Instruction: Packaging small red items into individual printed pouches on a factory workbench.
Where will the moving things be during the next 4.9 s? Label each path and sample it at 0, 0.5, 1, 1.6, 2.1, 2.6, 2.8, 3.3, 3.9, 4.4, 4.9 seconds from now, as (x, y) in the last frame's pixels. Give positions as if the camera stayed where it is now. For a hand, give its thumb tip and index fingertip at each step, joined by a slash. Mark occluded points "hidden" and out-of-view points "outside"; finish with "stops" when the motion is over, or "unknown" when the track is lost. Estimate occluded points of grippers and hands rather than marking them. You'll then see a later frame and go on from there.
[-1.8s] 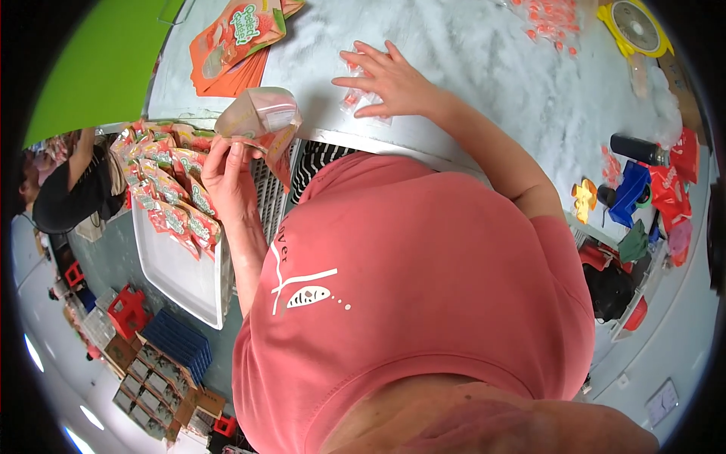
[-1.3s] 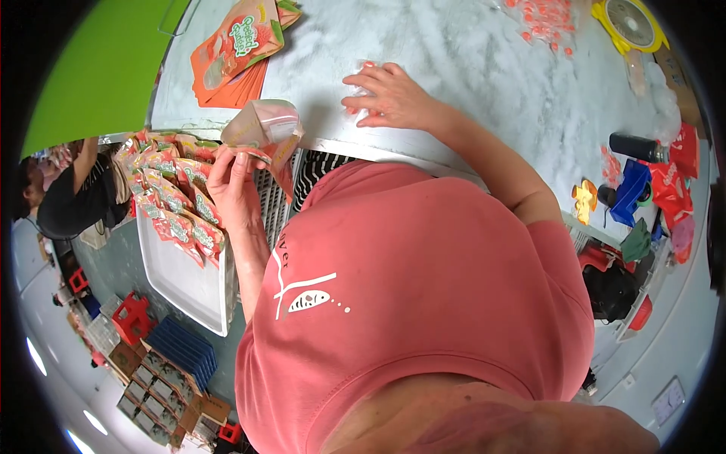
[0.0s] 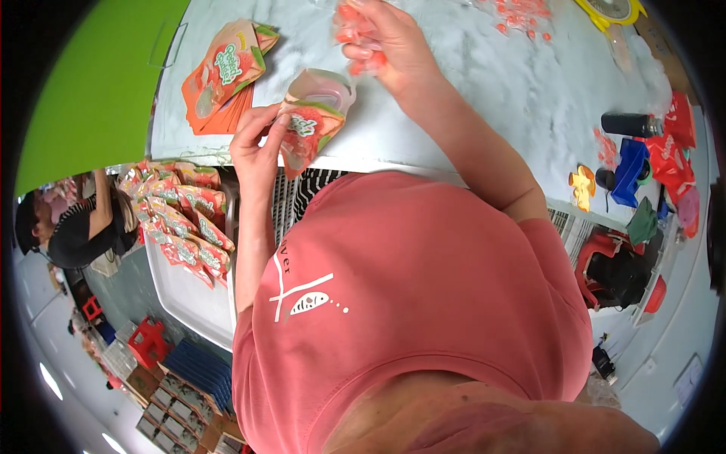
printed orange fudge pouch: (312, 117) (344, 101) (347, 102) (342, 105) (341, 121) (345, 95) (363, 103) (358, 120) (338, 115) (340, 124) (347, 140)
handful of wrapped red candies: (356, 37) (367, 42) (354, 61) hidden hidden hidden hidden hidden (350, 116) hidden hidden
left hand: (286, 119)/(283, 106) (321, 94)/(320, 80) (324, 94)/(323, 80) (320, 98)/(316, 86) (306, 103)/(309, 83) (304, 107)/(313, 99) (308, 112)/(314, 104) (302, 120)/(311, 111) (298, 120)/(305, 102) (293, 124)/(300, 114) (294, 133)/(303, 127)
right hand: (352, 2)/(340, 17) (355, 45)/(352, 41) (356, 63)/(346, 46) (353, 88)/(351, 63) (367, 123)/(351, 117) (391, 140)/(375, 113) (391, 143)/(378, 113) (397, 154)/(362, 131) (398, 124)/(394, 114) (397, 126)/(398, 118) (392, 130)/(378, 105)

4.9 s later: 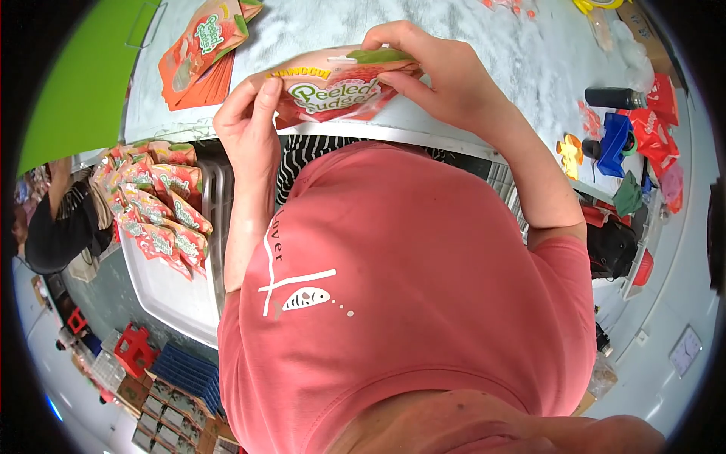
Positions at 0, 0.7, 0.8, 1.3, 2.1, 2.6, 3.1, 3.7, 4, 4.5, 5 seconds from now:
printed orange fudge pouch: (335, 87) (342, 100) (348, 107) (345, 105) (357, 71) (305, 75) (152, 219) (145, 224) (146, 227) (144, 232) (153, 257)
left hand: (278, 85)/(287, 80) (311, 76)/(314, 73) (330, 83)/(333, 80) (291, 81)/(308, 90) (304, 84)/(311, 81) (255, 108)/(260, 100) (132, 254)/(130, 249) (149, 245)/(145, 244) (145, 239)/(144, 236) (145, 242)/(138, 247) (182, 173)/(158, 167)
right hand: (383, 75)/(369, 48) (370, 73)/(368, 61) (368, 81)/(375, 72) (398, 86)/(402, 85) (414, 47)/(404, 44) (360, 39)/(354, 33) (352, 62)/(351, 68) (351, 78)/(349, 84) (307, 64)/(308, 68) (253, 23)/(260, 29) (255, 34)/(261, 36)

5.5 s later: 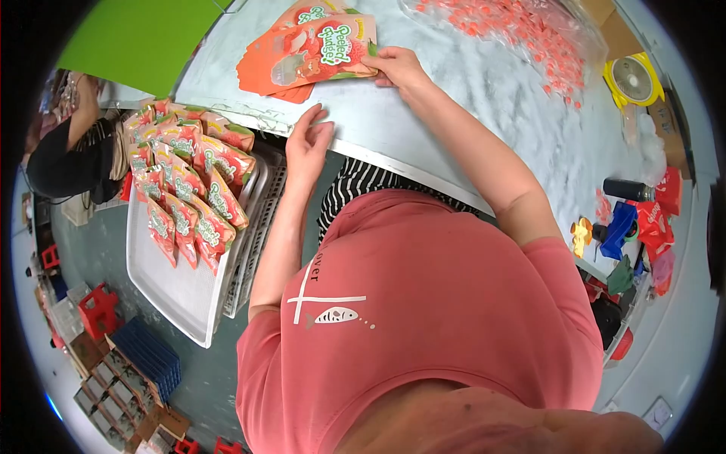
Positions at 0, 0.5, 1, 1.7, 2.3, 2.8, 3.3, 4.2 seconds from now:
printed orange fudge pouch: (322, 50) (405, 66) (436, 105) (437, 120) (446, 132) (470, 139) (475, 144) (465, 168)
left hand: (328, 125)/(318, 106) (332, 94)/(334, 89) (462, 134)/(450, 126) (459, 148)/(450, 148) (468, 157)/(461, 157) (481, 179)/(476, 178) (484, 192)/(482, 190) (455, 192)/(475, 155)
right hand: (362, 58)/(367, 61) (448, 89)/(441, 89) (459, 151)/(457, 153) (467, 154)/(466, 145) (463, 159)/(453, 151) (460, 168)/(455, 158) (470, 167)/(463, 162) (446, 200)/(436, 179)

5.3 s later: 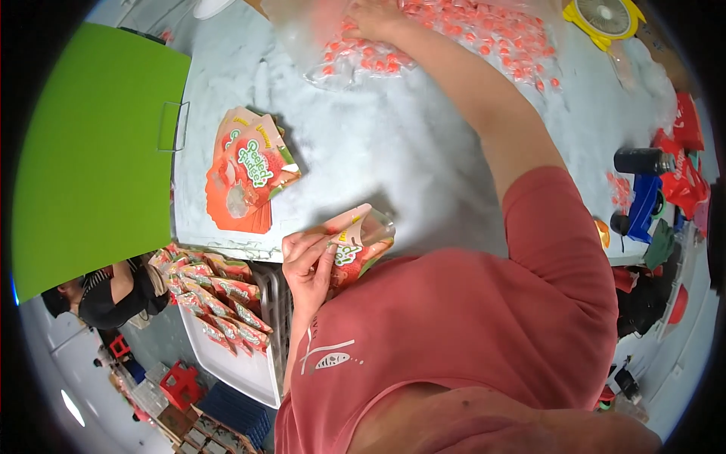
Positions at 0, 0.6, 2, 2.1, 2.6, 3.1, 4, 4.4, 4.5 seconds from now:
printed orange fudge pouch: (354, 244) (351, 250) (317, 257) (317, 256) (312, 259) stops
cluster of wrapped red candies: (365, 48) (418, 114) (395, 184) (395, 184) (395, 179) (385, 182) (355, 195) stops
left hand: (333, 246)/(333, 237) (330, 252)/(330, 242) (300, 257)/(294, 250) (298, 257)/(294, 251) (296, 262)/(294, 254) (295, 265)/(292, 257) (292, 260)/(288, 251) (297, 261)/(293, 253) (297, 261)/(293, 254)
right hand: (353, 25)/(353, 4) (439, 97)/(426, 73) (444, 170)/(440, 148) (429, 193)/(427, 167) (402, 193)/(402, 166) (377, 185)/(374, 153) (425, 108)/(432, 85) (397, 142)/(399, 113) (392, 152)/(395, 122)

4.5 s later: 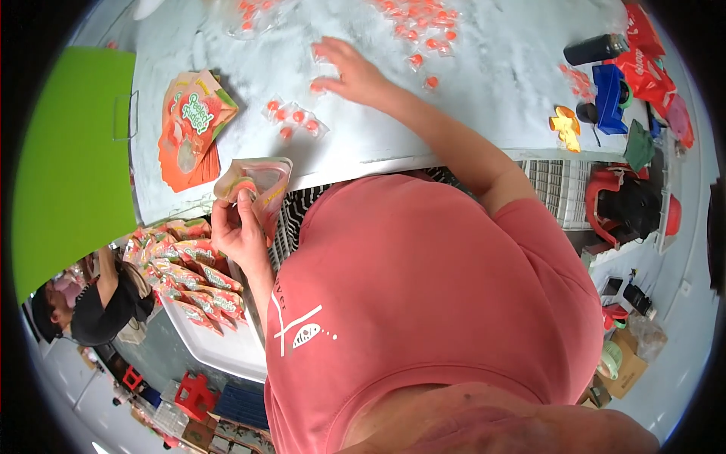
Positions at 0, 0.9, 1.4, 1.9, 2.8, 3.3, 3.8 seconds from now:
cluster of wrapped red candies: (292, 117) (292, 117) (288, 109) (288, 102) stops
handful of wrapped red candies: hidden hidden hidden (409, 44) (394, 74) stops
left hand: (241, 191)/(237, 186) (238, 200)/(235, 196) (233, 204)/(229, 197) (238, 197)/(234, 189) stops
right hand: (323, 75)/(320, 48) (335, 83)/(338, 54) (320, 84)/(314, 64) (410, 66)/(405, 47) (422, 103)/(421, 80) (403, 98)/(402, 70) (411, 95)/(394, 84)

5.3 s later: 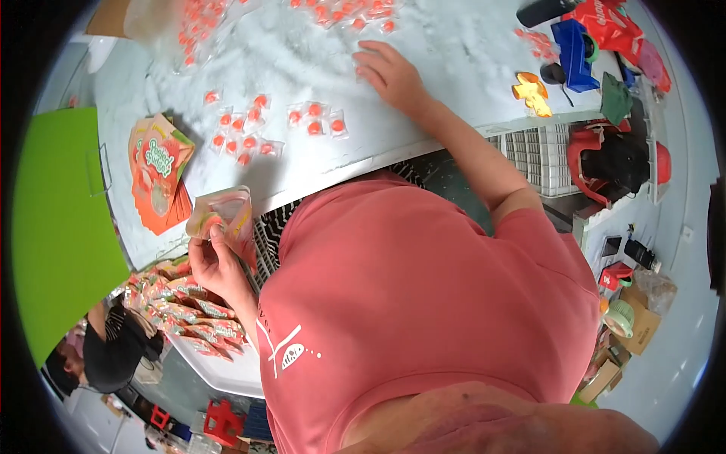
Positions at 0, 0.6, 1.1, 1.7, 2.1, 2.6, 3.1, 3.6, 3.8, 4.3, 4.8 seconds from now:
printed orange fudge pouch: (226, 221) (225, 219) (226, 219) (228, 215) (230, 218) (227, 217) (232, 196) (249, 179) (253, 172) (258, 166) (210, 214)
handful of wrapped red candies: (315, 119) (315, 119) (315, 119) (315, 119) (320, 114) (294, 111) (298, 103) (263, 130) (257, 128) (238, 169) (223, 208)
left hand: (212, 230)/(207, 222) (211, 225)/(208, 219) (211, 227)/(207, 219) (214, 224)/(210, 217) (216, 223)/(211, 219) (213, 226)/(207, 222) (218, 206)/(209, 203) (237, 184)/(227, 177) (239, 179)/(230, 174) (243, 171)/(234, 166) (207, 231)/(198, 226)
right hand: (365, 71)/(356, 54) (369, 47)/(361, 31) (421, 32)/(412, 22) (366, 72)/(361, 49) (322, 139)/(311, 91) (290, 128)/(281, 117) (294, 114)/(284, 109) (261, 144)/(251, 133) (242, 140)/(243, 123) (232, 118)/(216, 115) (260, 137)/(240, 103)

